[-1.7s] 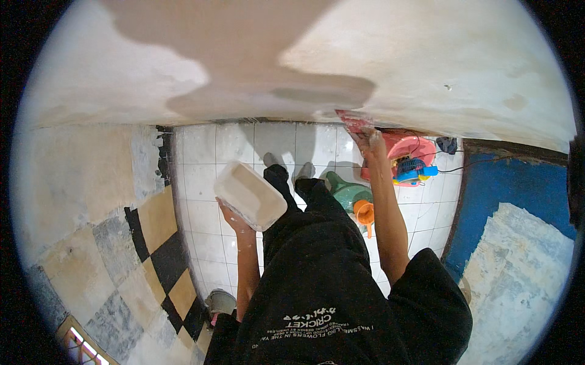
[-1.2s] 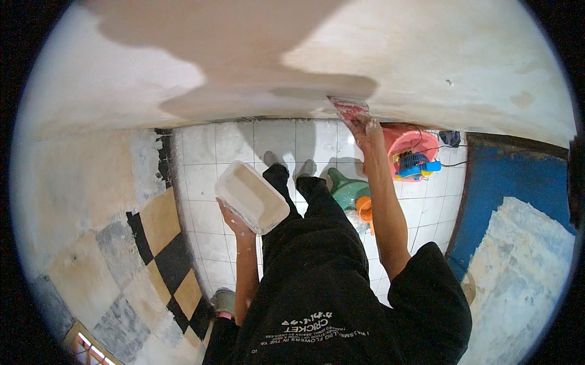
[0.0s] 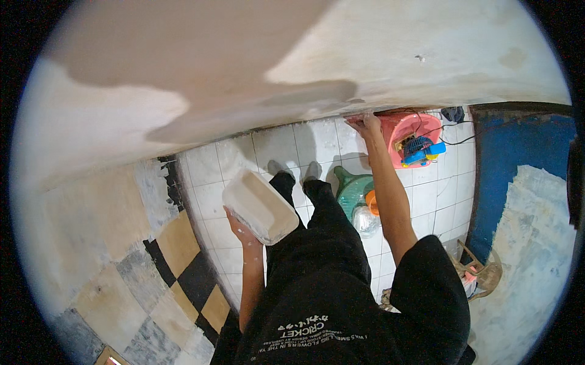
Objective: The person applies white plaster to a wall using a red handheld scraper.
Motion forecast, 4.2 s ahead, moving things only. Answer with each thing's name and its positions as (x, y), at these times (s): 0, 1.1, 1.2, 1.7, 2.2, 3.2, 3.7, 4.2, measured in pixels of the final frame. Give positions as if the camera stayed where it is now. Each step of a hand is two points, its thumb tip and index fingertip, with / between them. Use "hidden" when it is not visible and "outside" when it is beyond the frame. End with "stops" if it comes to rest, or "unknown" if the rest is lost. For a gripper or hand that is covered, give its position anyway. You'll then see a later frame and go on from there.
red handheld scraper: (358, 119) (366, 110) (365, 107) (357, 105) (347, 110) (329, 108) (321, 110) (320, 115)
right hand: (358, 111)/(354, 107) (372, 109)/(367, 106) (373, 102)/(367, 100) (367, 105)/(362, 101) (357, 110)/(351, 106) (339, 103)/(332, 101) (327, 104)/(320, 103) (323, 110)/(316, 108)

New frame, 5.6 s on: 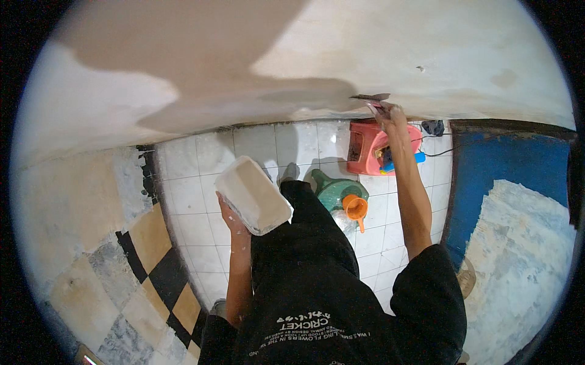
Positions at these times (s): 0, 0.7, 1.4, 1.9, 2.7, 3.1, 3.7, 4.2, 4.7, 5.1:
white plastic plaster tub: (253, 195) (275, 195) (281, 213) (303, 183) (316, 150) (285, 170) (273, 192) (274, 184) (275, 188) (276, 200)
red handheld scraper: (380, 109) (335, 220) (290, 225) (323, 189) (387, 137) (382, 106) (380, 105) (383, 107) (376, 111) (386, 120)
left hand: (218, 193)/(232, 179) (236, 183)/(262, 168) (243, 194)/(267, 184) (264, 163)/(287, 152) (288, 135)/(305, 128) (250, 162)/(265, 152) (239, 185)/(250, 172) (238, 187)/(248, 175) (240, 181)/(251, 169) (241, 195)/(253, 181)
right hand: (390, 103)/(384, 99) (357, 237)/(366, 221) (298, 225)/(304, 215) (335, 191)/(339, 180) (397, 149)/(394, 142) (389, 102)/(383, 99) (386, 105)/(381, 101) (376, 108)/(374, 105) (382, 105)/(379, 103) (386, 120)/(385, 119)

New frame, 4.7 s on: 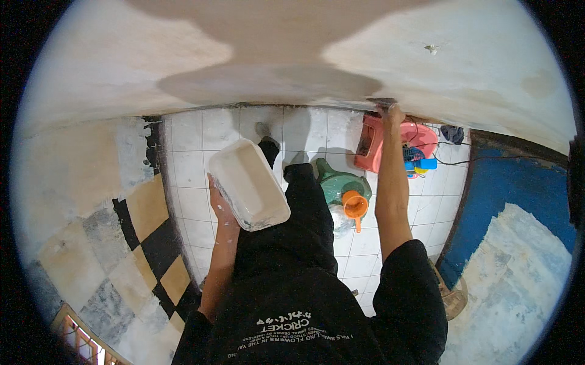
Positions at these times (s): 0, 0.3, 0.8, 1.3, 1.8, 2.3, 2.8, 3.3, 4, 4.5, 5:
white plastic plaster tub: (249, 184) (250, 197) (249, 191) (248, 200) (249, 194) (248, 192) (250, 190) (248, 190) (244, 197) stops
red handheld scraper: (384, 103) (393, 114) (405, 106) (367, 97) (356, 99) (347, 97) (320, 95) (315, 105) (312, 91) (320, 99) (379, 98)
left hand: (210, 177)/(225, 163) (211, 190)/(228, 176) (210, 186)/(227, 172) (210, 191)/(225, 177) (210, 188)/(226, 173) (210, 184)/(227, 171) (210, 185)/(227, 171) (209, 183)/(228, 169) (209, 191)/(225, 177) stops
right hand: (391, 96)/(387, 94) (393, 114)/(392, 113) (416, 120)/(411, 111) (371, 104)/(372, 102) (363, 99)/(356, 95) (354, 96)/(347, 92) (330, 94)/(323, 90) (320, 101)/(312, 99) (326, 89)/(316, 85) (333, 99)/(325, 97) (388, 96)/(382, 93)

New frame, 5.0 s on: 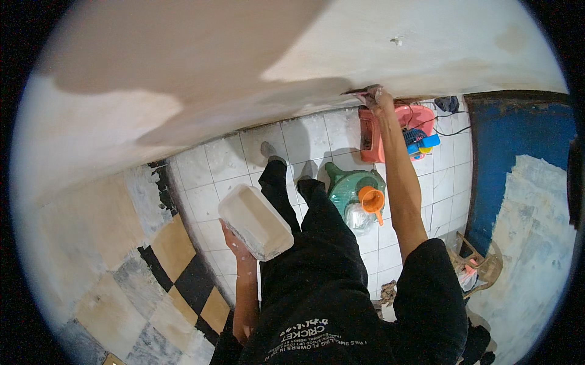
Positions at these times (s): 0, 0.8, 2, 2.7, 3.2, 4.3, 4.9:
white plastic plaster tub: (256, 222) (256, 215) (251, 231) (239, 276) (245, 271) (248, 201) (239, 224)
red handheld scraper: (367, 93) (398, 96) (312, 245) (239, 296) (239, 289) (312, 153) (316, 120)
left hand: (221, 219)/(233, 204) (222, 212)/(234, 198) (216, 223)/(235, 209) (207, 264)/(224, 257) (213, 258)/(227, 250) (216, 197)/(231, 183) (207, 229)/(217, 213)
right hand: (375, 89)/(368, 88) (406, 90)/(400, 93) (334, 259)/(330, 245) (252, 303)/(255, 300) (249, 294)/(249, 288) (324, 161)/(322, 155) (320, 103)/(307, 105)

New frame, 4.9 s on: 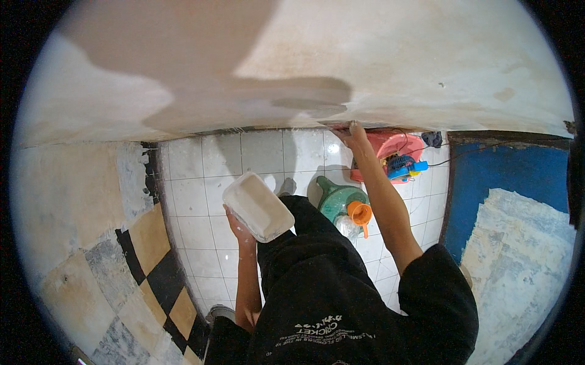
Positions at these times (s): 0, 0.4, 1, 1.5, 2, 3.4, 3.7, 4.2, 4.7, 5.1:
white plastic plaster tub: (259, 206) (250, 211) (251, 216) (253, 217) (257, 226) stops
red handheld scraper: (340, 127) (336, 124) (343, 131) (347, 126) (337, 117) (352, 131) (362, 116) (358, 117) (323, 131) (325, 127)
left hand: (224, 207)/(236, 192) (217, 213)/(226, 200) (218, 218)/(229, 204) (221, 220)/(230, 206) (225, 227)/(237, 213) (223, 222)/(233, 209) (220, 226)/(230, 210) unknown
right hand: (348, 113)/(335, 113) (341, 112)/(330, 109) (347, 119)/(339, 116) (354, 120)/(345, 118) (347, 115)/(340, 110) (356, 122)/(350, 118) (375, 114)/(366, 112) (369, 113)/(362, 110) (327, 121)/(321, 118) (335, 121)/(327, 117)

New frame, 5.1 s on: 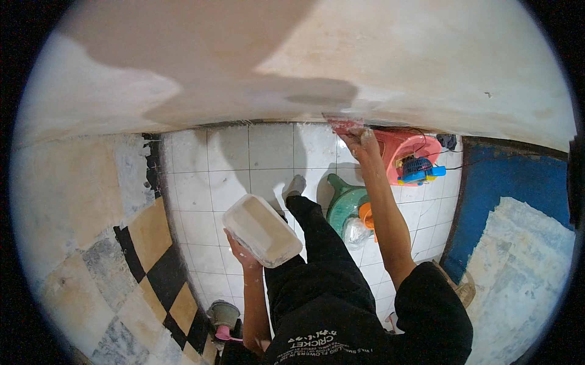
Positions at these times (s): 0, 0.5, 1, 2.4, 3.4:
white plastic plaster tub: (262, 231) (262, 230) (265, 229) (263, 219) (278, 260)
red handheld scraper: (345, 124) (340, 125) (342, 113) (402, 129) (294, 306)
left hand: (225, 232)/(237, 216) (224, 232)/(237, 217) (227, 229)/(239, 212) (227, 213)/(243, 198) (230, 241)/(261, 226)
right hand: (356, 119)/(347, 114) (348, 112)/(340, 110) (347, 108)/(339, 103) (424, 137)/(415, 128) (310, 311)/(322, 299)

